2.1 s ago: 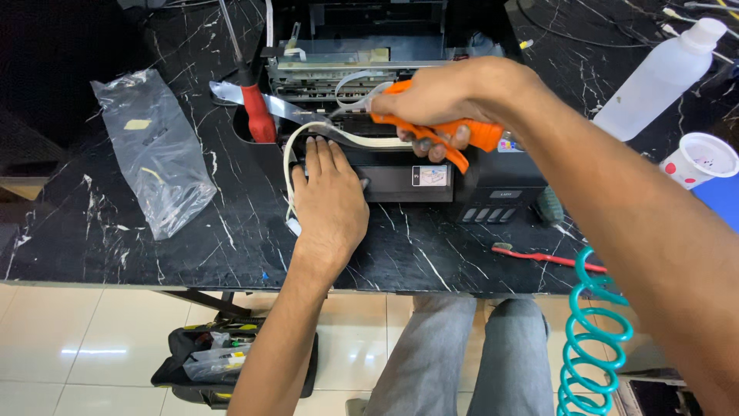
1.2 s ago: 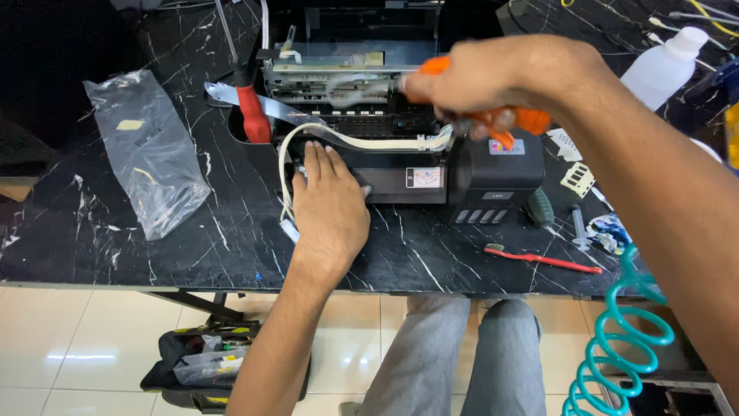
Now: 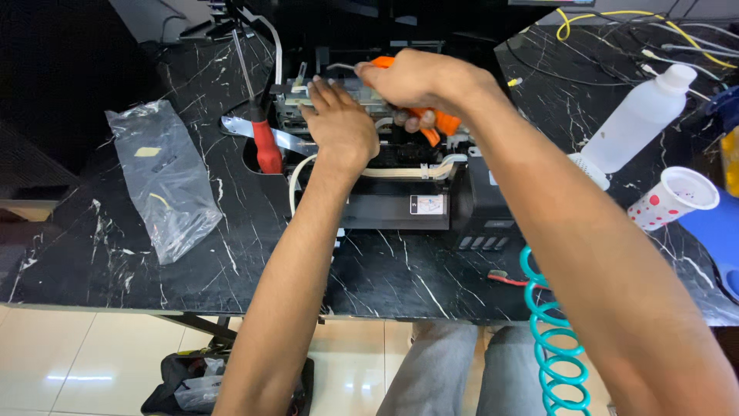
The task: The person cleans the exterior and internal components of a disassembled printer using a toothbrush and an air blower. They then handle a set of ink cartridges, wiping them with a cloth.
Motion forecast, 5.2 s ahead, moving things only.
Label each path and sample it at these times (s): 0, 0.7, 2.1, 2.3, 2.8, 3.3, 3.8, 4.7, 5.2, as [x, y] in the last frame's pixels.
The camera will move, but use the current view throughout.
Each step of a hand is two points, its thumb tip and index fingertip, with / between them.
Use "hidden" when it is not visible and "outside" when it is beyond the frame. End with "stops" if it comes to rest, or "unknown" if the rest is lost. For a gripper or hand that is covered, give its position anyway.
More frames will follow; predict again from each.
orange air blow gun: [418, 102] [369, 91] [567, 103] [578, 104] [571, 105] [653, 120] [696, 144] [587, 103] [628, 144]
teal coiled air hose: [554, 335] [518, 316] [643, 357] [647, 358] [637, 358] [719, 397] outside [648, 371] outside
left hand: [364, 126]/[331, 80] [350, 124]/[317, 78] [430, 108]/[435, 91] [434, 103]/[436, 84] [430, 108]/[438, 85] [446, 115]/[475, 79] [491, 142]/[509, 114] [479, 142]/[510, 106] [430, 149]/[470, 116]
right hand: [355, 67]/[394, 99] [317, 64]/[348, 102] [504, 81]/[545, 119] [520, 78]/[558, 120] [522, 78]/[570, 129] [563, 113]/[622, 143] [586, 142]/[667, 170] [530, 79]/[592, 133] [545, 147]/[607, 160]

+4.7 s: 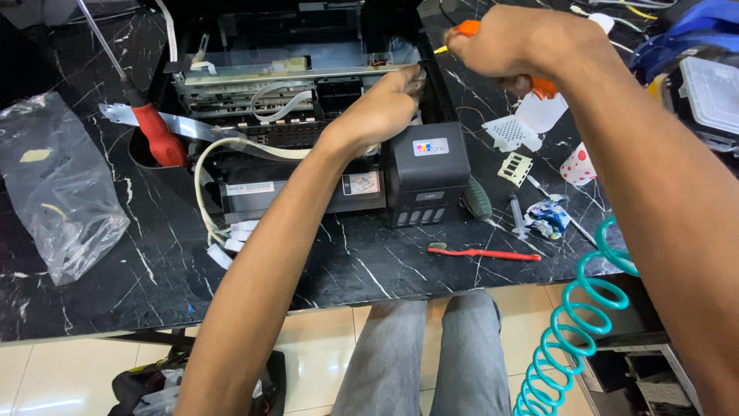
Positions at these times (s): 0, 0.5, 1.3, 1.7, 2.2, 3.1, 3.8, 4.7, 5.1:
orange air blow gun: [502, 58] [542, 97] [469, 84] [382, 100] [339, 103] [338, 111] [310, 121] [608, 93] [614, 118]
teal coiled air hose: [574, 324] [665, 368] [587, 338] [537, 338] [511, 326] [512, 332] [505, 339] [674, 388] [699, 376]
black ink tank lid: [430, 154] [430, 154] [430, 154] [430, 154] [430, 154] [430, 154] [430, 154] [436, 152] [455, 189]
left hand: [405, 110]/[434, 68] [349, 121]/[391, 82] [255, 106]/[292, 56] [212, 106]/[256, 79] [195, 102]/[241, 76] [233, 98]/[263, 96] [149, 119]/[153, 110] [439, 187]/[418, 123] [427, 197]/[431, 176]
right hand: [445, 36]/[509, 89] [464, 108]/[524, 117] [388, 86]/[445, 106] [307, 103]/[360, 123] [272, 104]/[311, 123] [260, 107]/[328, 126] [222, 119]/[289, 136] [511, 88]/[586, 112] [522, 114]/[606, 138]

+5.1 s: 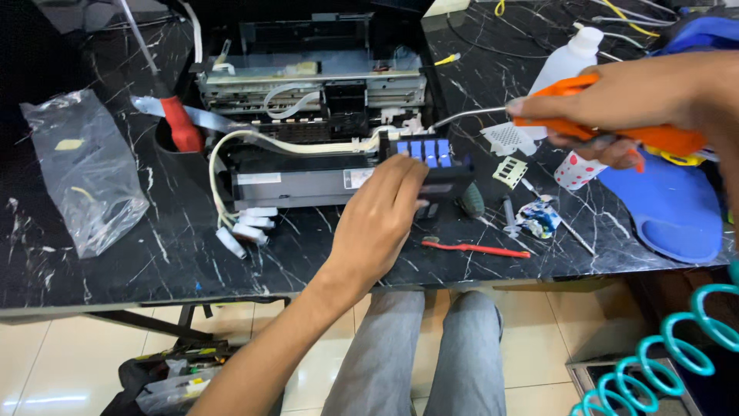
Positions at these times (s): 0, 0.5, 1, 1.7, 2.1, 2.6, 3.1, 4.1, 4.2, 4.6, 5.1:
orange air blow gun: [589, 118] [524, 106] [490, 100] [478, 96] [468, 95] [447, 109] [442, 103] [415, 54] [404, 59] [408, 58] [447, 48]
teal coiled air hose: [664, 358] [646, 321] [601, 294] [585, 279] [599, 256] [607, 241] [609, 257] [548, 275] [540, 264] [517, 252] [558, 280]
black ink tank lid: [445, 183] [434, 182] [434, 182] [434, 182] [434, 182] [434, 182] [438, 182] [424, 152] stops
left hand: [418, 188]/[421, 168] [368, 163]/[378, 124] [392, 129]/[408, 119] [379, 143]/[401, 118] [398, 156]/[379, 106] [406, 167]/[376, 106] [405, 179]/[377, 115] [336, 82]/[329, 68] [318, 110]/[315, 72] [335, 98]/[325, 70] [350, 92]/[327, 69]
right hand: [507, 114]/[582, 136] [451, 111]/[532, 125] [428, 108]/[488, 115] [425, 94]/[490, 109] [431, 103]/[491, 104] [426, 113]/[471, 122] [425, 108]/[464, 114] [382, 55]/[435, 50] [366, 62]/[426, 88] [355, 52]/[411, 73] [414, 49]/[470, 45]

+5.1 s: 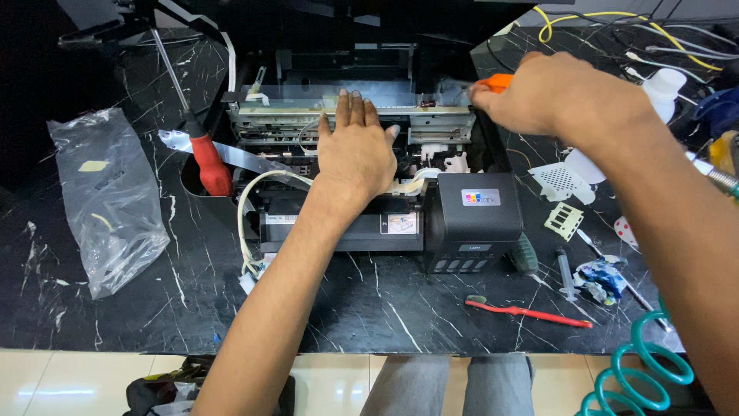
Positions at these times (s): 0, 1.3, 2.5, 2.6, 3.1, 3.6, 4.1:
orange air blow gun: [506, 87] [475, 106] [556, 159] [569, 170] outside outside outside
teal coiled air hose: [637, 370] [597, 352] outside outside outside outside outside
left hand: [391, 127]/[366, 100] [353, 127]/[326, 96] [336, 178]/[364, 130] [335, 181]/[363, 132] outside outside outside
right hand: [469, 88]/[531, 83] [405, 89]/[455, 125] [475, 152]/[529, 183] [479, 142]/[569, 200] outside outside outside

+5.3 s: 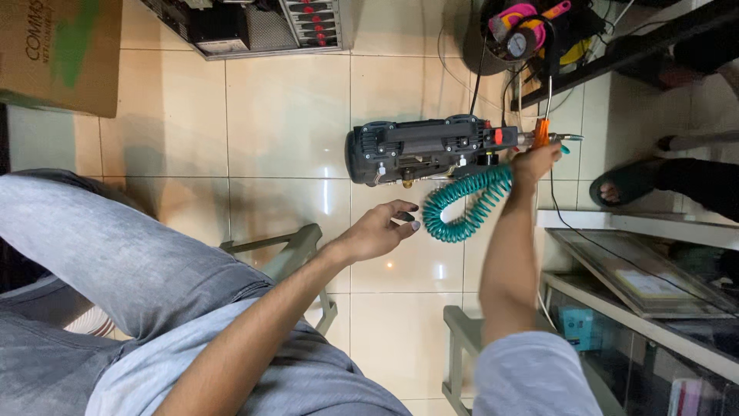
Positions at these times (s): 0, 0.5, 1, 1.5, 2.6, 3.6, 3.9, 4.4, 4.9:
black portable air compressor: [418, 149] [418, 149] [418, 149] [418, 149] [398, 158] [395, 142] [390, 139] [384, 132] [381, 103]
left hand: [414, 227]/[414, 211] [413, 232]/[410, 216] [398, 226]/[395, 211] [389, 226]/[385, 213] [354, 203]/[356, 192] [347, 195]/[349, 186] [350, 202]/[351, 192] [357, 201]/[360, 193] [345, 199]/[348, 191]
right hand: [520, 156]/[556, 143] [492, 148]/[515, 142] [476, 159]/[502, 156] [497, 133]/[522, 127] [392, 133]/[421, 125] [391, 80]/[430, 80] [396, 95]/[425, 105] [401, 96]/[410, 111] [393, 34]/[399, 54]

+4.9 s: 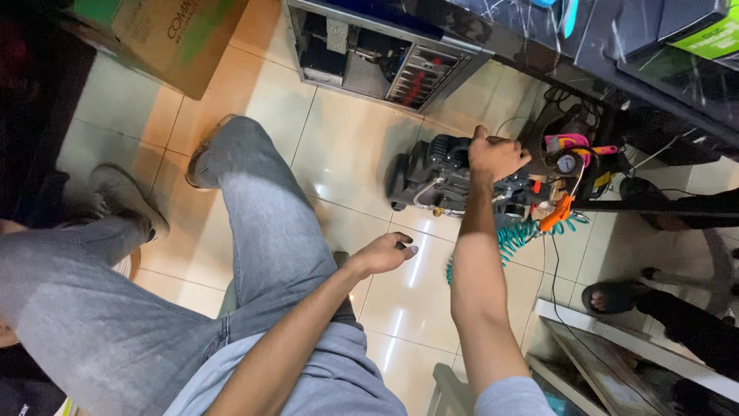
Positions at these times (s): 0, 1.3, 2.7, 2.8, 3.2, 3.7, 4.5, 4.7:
black portable air compressor: [460, 179] [476, 231] hidden hidden hidden hidden hidden hidden
left hand: [413, 251]/[410, 242] [484, 164]/[507, 130] outside outside unknown
right hand: [486, 131]/[485, 146] outside outside outside outside outside outside outside

